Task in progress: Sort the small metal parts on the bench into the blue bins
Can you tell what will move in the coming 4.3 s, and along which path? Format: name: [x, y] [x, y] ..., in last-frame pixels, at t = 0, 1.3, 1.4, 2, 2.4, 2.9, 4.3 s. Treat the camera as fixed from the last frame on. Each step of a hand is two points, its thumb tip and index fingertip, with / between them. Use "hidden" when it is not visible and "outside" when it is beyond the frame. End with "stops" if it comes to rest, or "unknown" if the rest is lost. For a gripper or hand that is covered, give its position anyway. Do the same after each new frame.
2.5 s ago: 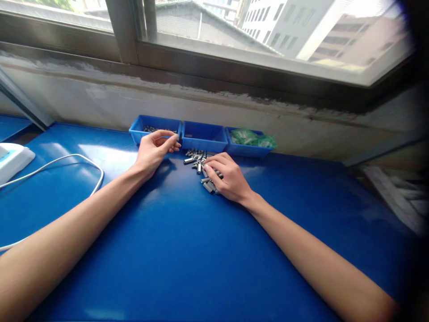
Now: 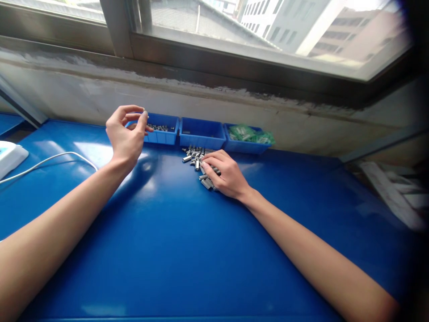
small metal screw: hidden hidden [181, 147] [176, 138] [179, 140] [154, 125] hidden
left hand: [151, 109]/[144, 110] [179, 153]/[186, 149] [180, 150]/[184, 145] [181, 133]/[177, 141] [184, 142]/[179, 138] [154, 126]/[155, 126] [182, 155]/[185, 153]

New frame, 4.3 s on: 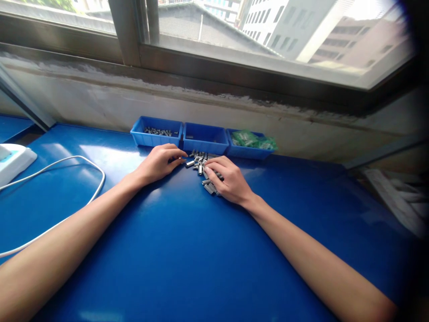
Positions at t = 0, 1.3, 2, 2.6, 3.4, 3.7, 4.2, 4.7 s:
small metal screw: [184, 159] [167, 128] hidden hidden hidden hidden hidden hidden
silver metal cylinder: hidden hidden hidden hidden [208, 155] [196, 144] [188, 132] hidden
silver metal cylinder: hidden [191, 163] [189, 164] [195, 174] [192, 175] stops
left hand: [185, 160]/[189, 158] [171, 137]/[169, 124] [191, 166]/[195, 163] [197, 177]/[201, 172] [197, 177]/[203, 173] [191, 159]/[192, 162] [187, 161]/[191, 160] [198, 172]/[204, 162]
right hand: [207, 170]/[203, 173] [216, 164]/[206, 158] [237, 152]/[228, 152] [214, 170]/[212, 169] [213, 153]/[210, 150] [195, 136]/[197, 137] [185, 123]/[187, 130] [213, 166]/[209, 167]

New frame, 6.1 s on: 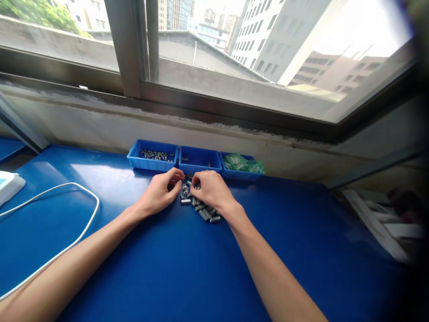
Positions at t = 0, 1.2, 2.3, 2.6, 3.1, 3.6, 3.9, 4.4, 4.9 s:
silver metal cylinder: [186, 201] [186, 201] [203, 169] [207, 161] hidden hidden hidden hidden hidden
left hand: [181, 183]/[185, 178] [182, 180]/[186, 179] [180, 179]/[184, 178] [185, 186]/[191, 177] [187, 187]/[190, 175] [182, 184]/[187, 173] [182, 184]/[188, 171] [182, 184]/[190, 171] [185, 188]/[195, 176]
right hand: [195, 186]/[193, 186] [190, 187]/[191, 184] [205, 174]/[208, 168] [207, 165]/[211, 163] [205, 185]/[191, 179] [204, 185]/[192, 178] [205, 185]/[191, 179] [201, 189]/[187, 181] [210, 183]/[200, 180]

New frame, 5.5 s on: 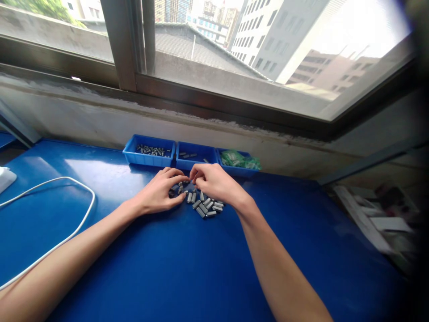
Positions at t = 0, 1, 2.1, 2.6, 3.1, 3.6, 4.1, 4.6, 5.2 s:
small metal screw: hidden hidden hidden [189, 177] [189, 177] [163, 155] hidden hidden hidden
small metal screw: hidden hidden hidden hidden hidden hidden hidden [172, 177] [179, 166]
left hand: [185, 194]/[190, 182] [184, 188]/[185, 188] [185, 184]/[185, 184] [190, 181]/[187, 177] [189, 180]/[187, 174] [168, 154]/[166, 148] [173, 167]/[176, 158] [169, 179]/[176, 178] [180, 163]/[179, 163]
right hand: [201, 182]/[191, 183] [188, 188]/[186, 187] [203, 183]/[201, 181] [194, 186]/[196, 176] [197, 185]/[197, 182] [204, 179]/[203, 169] [206, 178]/[206, 164] [201, 184]/[196, 178] [199, 187]/[194, 182]

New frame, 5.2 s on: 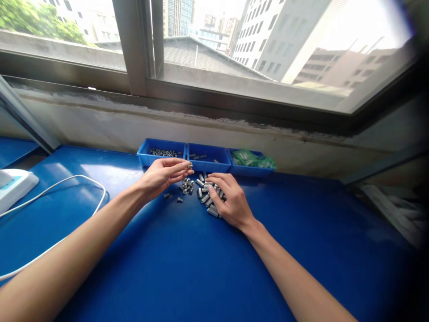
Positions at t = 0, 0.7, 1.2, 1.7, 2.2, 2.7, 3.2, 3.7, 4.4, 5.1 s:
small metal screw: [180, 200] [180, 200] [180, 200] [180, 200] [180, 200] [180, 200] [189, 203] [199, 186] [170, 153] hidden
small metal screw: hidden hidden [185, 185] [186, 164] [181, 156] hidden hidden hidden hidden hidden
left hand: [190, 163]/[190, 163] [177, 199]/[175, 187] [182, 187]/[185, 186] [184, 165]/[187, 158] [178, 156]/[182, 151] [183, 168]/[186, 167] [185, 180]/[189, 179] [198, 190]/[203, 184] [171, 148]/[166, 144] [187, 197]/[193, 192]
right hand: [211, 188]/[205, 182] [210, 188]/[204, 184] [210, 189]/[204, 185] [181, 219]/[176, 202] [201, 191]/[194, 187] [189, 214]/[184, 203] [192, 206]/[190, 206] [203, 191]/[198, 190] [201, 192]/[197, 190] [200, 199]/[193, 195]

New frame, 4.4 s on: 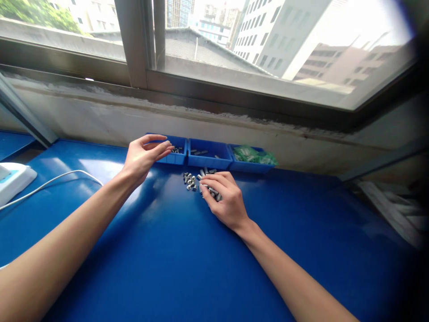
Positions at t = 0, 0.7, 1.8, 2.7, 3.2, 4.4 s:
small metal screw: hidden hidden [193, 190] [176, 151] hidden hidden
small metal screw: hidden hidden hidden hidden [184, 178] [187, 160]
left hand: [173, 142]/[167, 139] [188, 192]/[194, 187] [194, 194]/[197, 190] [175, 153]/[175, 149] [183, 178]/[184, 178] [189, 156]/[185, 156]
right hand: [203, 187]/[199, 185] [201, 194]/[194, 190] [213, 185]/[205, 187] stops

